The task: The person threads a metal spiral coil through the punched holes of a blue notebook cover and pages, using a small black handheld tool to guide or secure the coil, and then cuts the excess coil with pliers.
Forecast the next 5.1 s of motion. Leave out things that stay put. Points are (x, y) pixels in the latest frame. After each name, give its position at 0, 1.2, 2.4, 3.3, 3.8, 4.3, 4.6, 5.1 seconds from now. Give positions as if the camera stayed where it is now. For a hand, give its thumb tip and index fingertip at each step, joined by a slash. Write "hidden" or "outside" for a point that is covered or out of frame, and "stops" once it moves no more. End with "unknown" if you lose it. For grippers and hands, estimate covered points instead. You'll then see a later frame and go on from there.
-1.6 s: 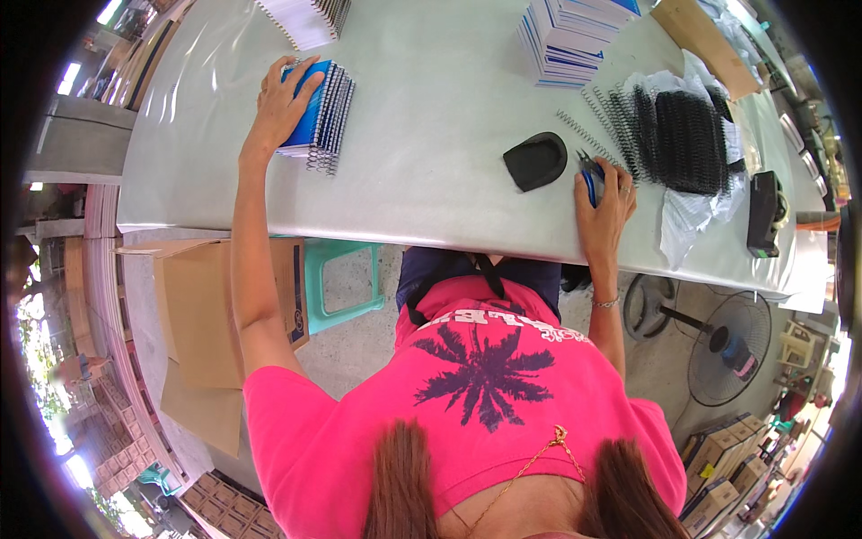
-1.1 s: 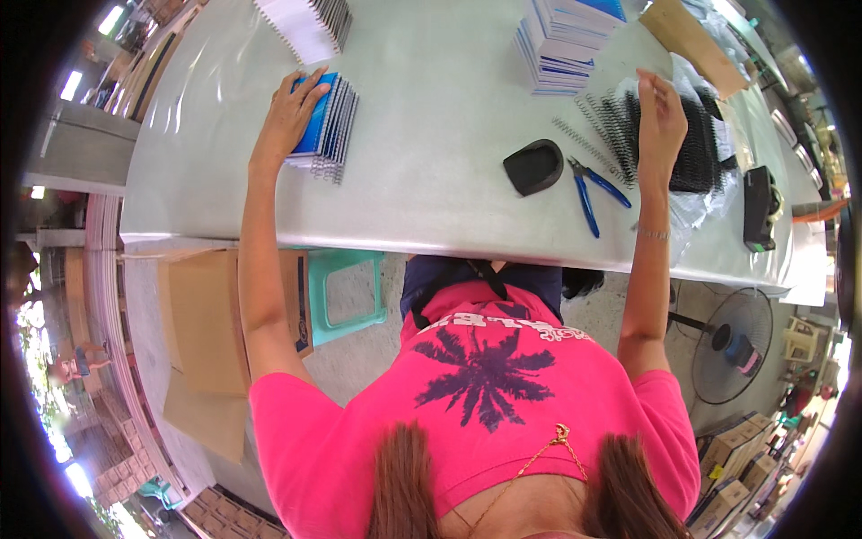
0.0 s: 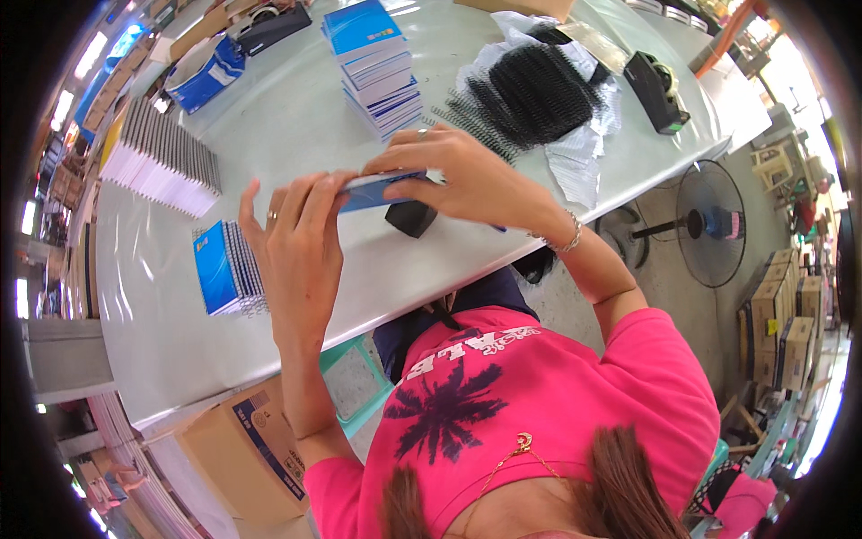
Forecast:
blue-covered notebook: (379, 191) (355, 266) (353, 262) (352, 257) (344, 259) (344, 258) (349, 265) (337, 263)
metal spiral coil: hidden hidden (399, 230) (381, 224) (377, 225) (388, 243) (393, 251) (432, 259)
black rounded handheld tool: (411, 217) (411, 217) (411, 217) (411, 217) (411, 217) (411, 217) (406, 202) (401, 244)
left hand: (337, 200)/(342, 175) (376, 265)/(346, 259) (389, 245)/(360, 247) (370, 243)/(338, 233) (356, 245)/(311, 242) (355, 243)/(316, 240) (352, 260)/(316, 254) (347, 261)/(314, 245)
right hand: (400, 182)/(377, 163) (569, 43)/(567, 40) (412, 230)/(401, 222) (394, 224)/(391, 218) (384, 224)/(379, 217) (359, 249)/(364, 242) (392, 231)/(401, 195) (399, 259)/(379, 247)

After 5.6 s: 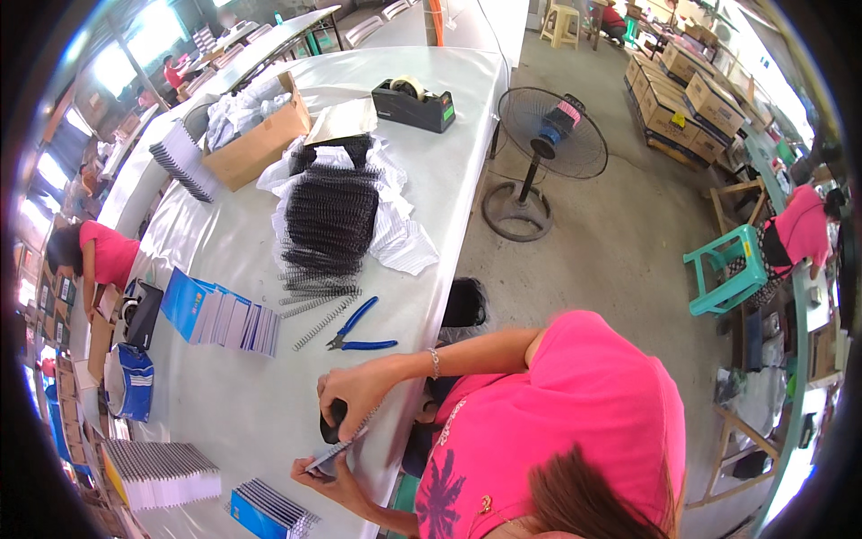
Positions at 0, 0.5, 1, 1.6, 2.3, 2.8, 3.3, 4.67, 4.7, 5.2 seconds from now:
blue-covered notebook: (330, 455) (329, 458) (326, 458) (326, 460) (334, 457) (329, 430) (330, 428) (264, 502) (257, 507) (258, 528)
metal spiral coil: (364, 424) (367, 436) (370, 431) (356, 440) (325, 458) (316, 422) (316, 421) (236, 499) (229, 506) outside
black rounded handheld tool: (333, 420) (336, 420) (333, 432) (321, 443) (335, 434) (306, 401) stops
blue-handled cutting pliers: (356, 333) (356, 333) (356, 333) (356, 333) (356, 333) (356, 333) (336, 336) (341, 354) stops
left hand: (339, 456)/(307, 462) (337, 458)/(308, 462) (339, 455)/(305, 459) (344, 454)/(292, 455) (353, 445)/(304, 447) (324, 445)/(311, 452) (322, 449)/(314, 447) (267, 527)/(257, 528) (260, 535)/(253, 536) outside
right hand: (344, 440)/(334, 430) (344, 432)/(333, 419) (340, 444)/(331, 436) (339, 454)/(328, 446) (354, 454)/(333, 443) (324, 358)/(300, 330) (350, 354)/(329, 330) (351, 362)/(331, 342) stops

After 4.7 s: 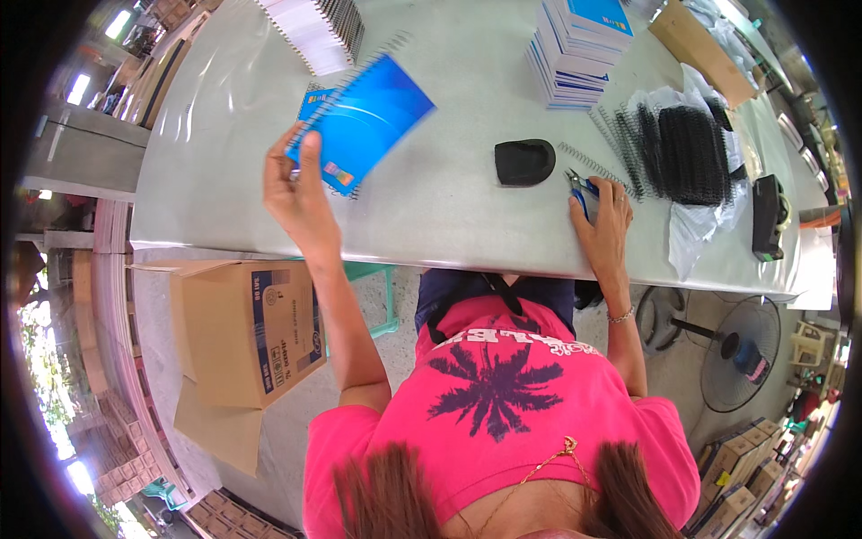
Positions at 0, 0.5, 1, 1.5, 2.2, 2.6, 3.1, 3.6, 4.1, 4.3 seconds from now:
blue-covered notebook: (362, 123) (311, 128) (318, 128) stops
blue-covered notebook: (598, 12) (598, 12) (598, 12) (625, 13) (470, 198) (471, 210) stops
metal spiral coil: (350, 85) (285, 118) (296, 121) stops
left hand: (318, 135)/(306, 126) (284, 143)/(272, 148) (291, 144)/(279, 144) (410, 146)/(404, 138) (448, 194)/(456, 183) (474, 220)/(470, 203) (516, 228)/(482, 202) (512, 222)/(482, 202) stops
right hand: (574, 203)/(591, 179) (576, 200)/(591, 181) (630, 40)/(630, 38) (639, 25)/(638, 17) (711, 176)/(732, 171) (740, 157)/(741, 148) (724, 135)/(722, 134) (734, 132)/(734, 131) (733, 120)/(730, 119) (733, 118)/(730, 119)

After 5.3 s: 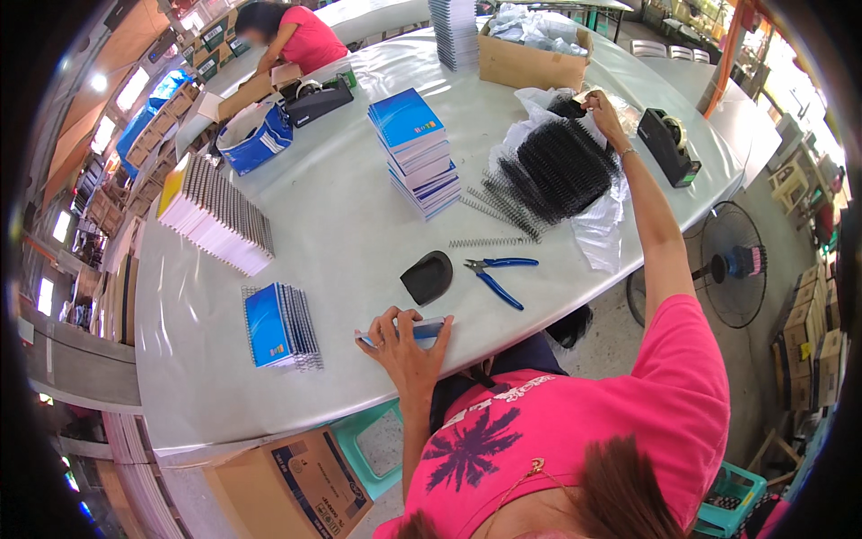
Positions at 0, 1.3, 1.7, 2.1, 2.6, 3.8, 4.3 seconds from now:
metal spiral coil: (583, 97) (461, 242) (472, 291) (477, 300) (474, 297) stops
right hand: (583, 98)/(578, 97) (472, 251)/(458, 242) (453, 304)/(439, 295) (453, 316)/(439, 309) (461, 310)/(445, 303) (450, 317)/(443, 308) (444, 315)/(443, 307)

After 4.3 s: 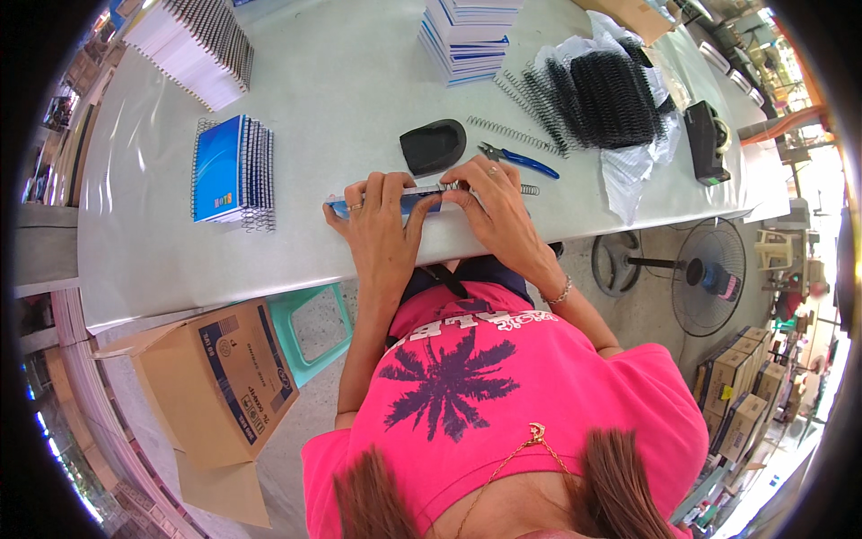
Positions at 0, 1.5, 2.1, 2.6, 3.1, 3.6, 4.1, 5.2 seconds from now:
blue-covered notebook: (388, 203) (369, 215) (366, 216) (370, 215) (366, 216) (369, 218) (363, 210) (388, 211)
metal spiral coil: (485, 189) (464, 229) (474, 234) (443, 232) (438, 232) (433, 231) (436, 235) (409, 213)
black rounded handheld tool: (432, 147) (452, 195) (425, 216) (452, 197) (420, 230) (416, 207) (405, 214) (388, 171)
left hand: (426, 200)/(408, 188) (398, 223)/(326, 188) (394, 225)/(332, 189) (401, 227)/(335, 193) (393, 226)/(337, 194) (401, 231)/(342, 195) (407, 225)/(339, 176) (410, 221)/(346, 175)
right hand: (449, 196)/(450, 186) (475, 219)/(432, 197) (453, 258)/(424, 224) (475, 222)/(436, 202) (443, 253)/(413, 220) (438, 253)/(406, 215) (442, 249)/(400, 216) (401, 205)/(385, 169)

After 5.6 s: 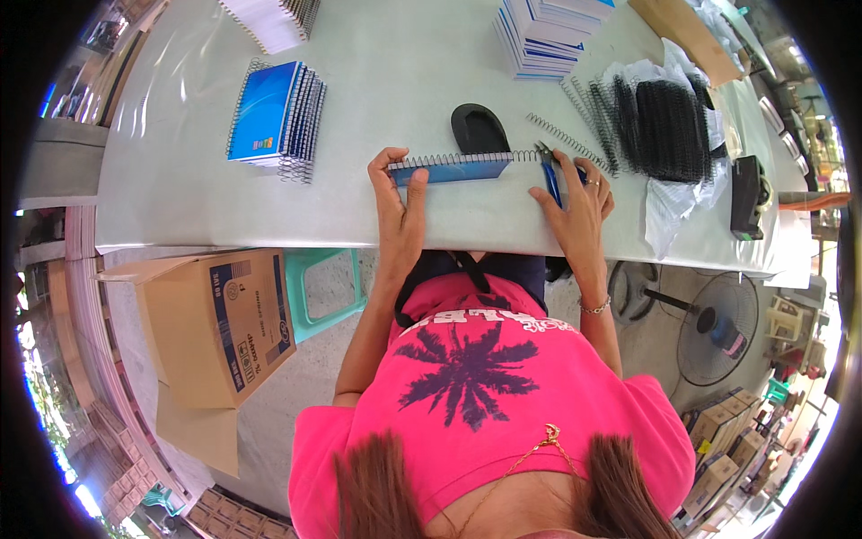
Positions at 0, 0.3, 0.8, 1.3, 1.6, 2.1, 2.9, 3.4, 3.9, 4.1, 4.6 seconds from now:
blue-covered notebook: (450, 170) (454, 167) (461, 166) (459, 168) (466, 169) (253, 84) (265, 117) (267, 108) stops
blue-covered notebook: outside outside outside outside outside outside outside outside outside (551, 3) (434, 173)
metal spiral coil: (465, 158) (468, 153) (468, 150) (463, 149) (465, 153) (272, 46) (297, 116) (288, 114) stops
blue-handled cutting pliers: (556, 171) (568, 192) (439, 214) (432, 218) (468, 242) (565, 177) (562, 176) (573, 189) stops
left hand: (424, 170)/(399, 152) (419, 171)/(410, 157) (415, 186)/(414, 164) (414, 192)/(413, 167) (417, 194)/(415, 169) (212, 68)/(219, 43) (294, 64)/(313, 64) (290, 60)/(308, 48) (474, 25)/outside (496, 24)/outside (401, 173)/(423, 155)
right hand: (545, 188)/(560, 153) (554, 190)/(582, 154) (434, 220)/(440, 190) (425, 225)/(429, 196) (447, 210)/(435, 213) (553, 177)/(563, 157) (561, 164)/(570, 148) outside (622, 6)/(618, 8) (566, 56)/(561, 47) (703, 152)/(713, 153)

